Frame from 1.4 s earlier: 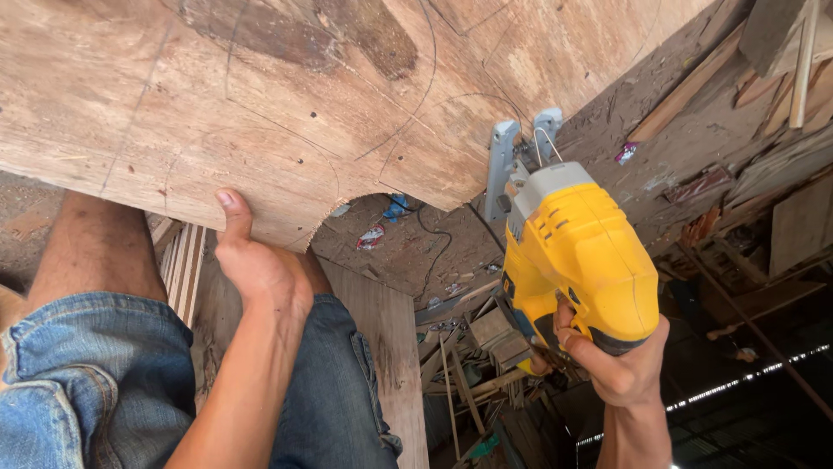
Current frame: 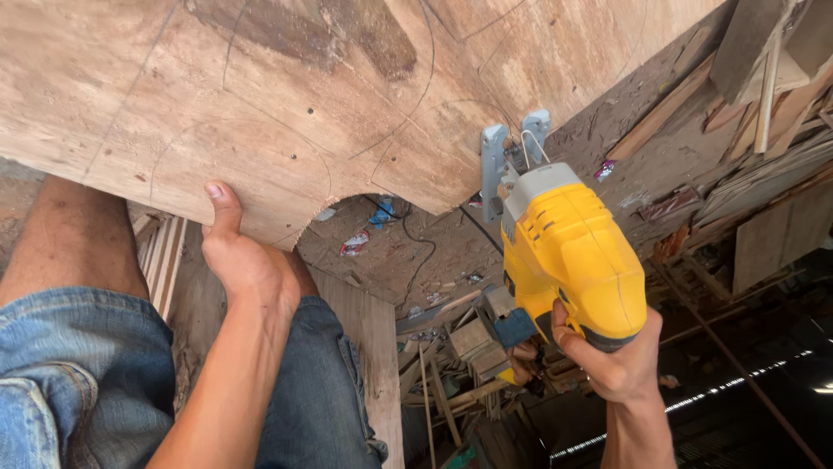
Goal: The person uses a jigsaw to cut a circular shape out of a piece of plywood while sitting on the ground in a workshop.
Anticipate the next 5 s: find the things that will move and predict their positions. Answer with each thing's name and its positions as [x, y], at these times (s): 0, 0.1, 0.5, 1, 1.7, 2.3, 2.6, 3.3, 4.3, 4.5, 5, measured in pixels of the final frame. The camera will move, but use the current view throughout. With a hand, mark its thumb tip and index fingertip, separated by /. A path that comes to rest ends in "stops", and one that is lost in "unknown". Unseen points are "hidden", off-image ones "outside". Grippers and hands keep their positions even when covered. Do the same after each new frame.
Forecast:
yellow jigsaw: [565, 248] [567, 243] [568, 244] [571, 238] [574, 234] [575, 229] [572, 234] [571, 241] [587, 218] stops
plywood sheet with pencil outlines: [345, 89] [343, 89] [344, 92] [346, 94] [349, 95] [348, 100] [360, 104] [346, 94] [355, 115] stops
left hand: [211, 182]/[228, 172] [210, 183]/[230, 171] [211, 185]/[230, 181] [212, 185]/[235, 184] [213, 187]/[231, 178] [217, 187]/[230, 176] [224, 188]/[239, 175] [229, 197]/[220, 170] [240, 198]/[222, 179] stops
right hand: [568, 331]/[561, 306] [570, 330]/[564, 305] [572, 332]/[566, 299] [576, 327]/[570, 293] [580, 325]/[575, 290] [584, 316]/[579, 293] [574, 319]/[575, 290] [571, 292]/[586, 269] [588, 288]/[601, 262] stops

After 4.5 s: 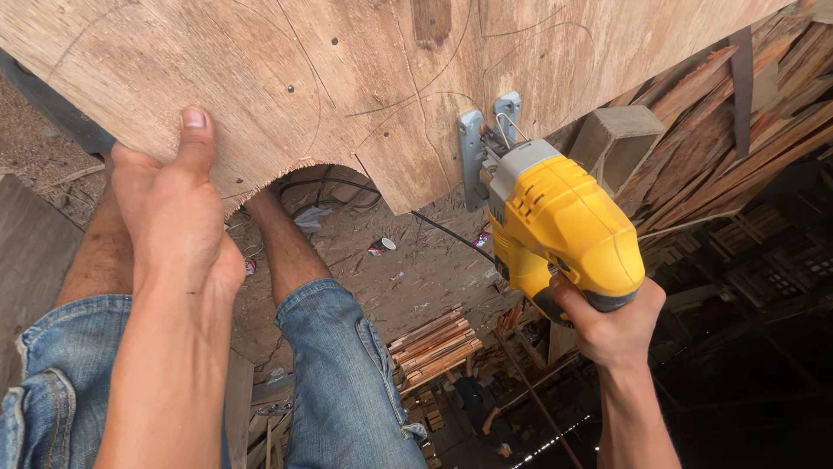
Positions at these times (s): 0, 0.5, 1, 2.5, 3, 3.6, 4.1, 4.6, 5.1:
yellow jigsaw: [560, 216] [560, 219] [561, 213] [568, 200] [570, 202] [570, 195] [570, 189] stops
plywood sheet with pencil outlines: [375, 65] [373, 65] [374, 73] [369, 84] [369, 98] [366, 103] [366, 103] [366, 103] [369, 96]
left hand: [201, 112]/[173, 88] [202, 110]/[178, 88] [201, 115]/[169, 102] [202, 117]/[173, 104] [201, 120]/[169, 107] [208, 123]/[171, 109] [208, 124]/[169, 111] [215, 130]/[167, 108] [222, 129]/[184, 112]
right hand: [558, 283]/[570, 260] [559, 284]/[570, 261] [563, 278]/[576, 256] [573, 272]/[585, 249] [575, 270]/[587, 244] [581, 264]/[594, 242] [585, 259]/[595, 236] [588, 254]/[599, 229] [588, 254]/[601, 225]

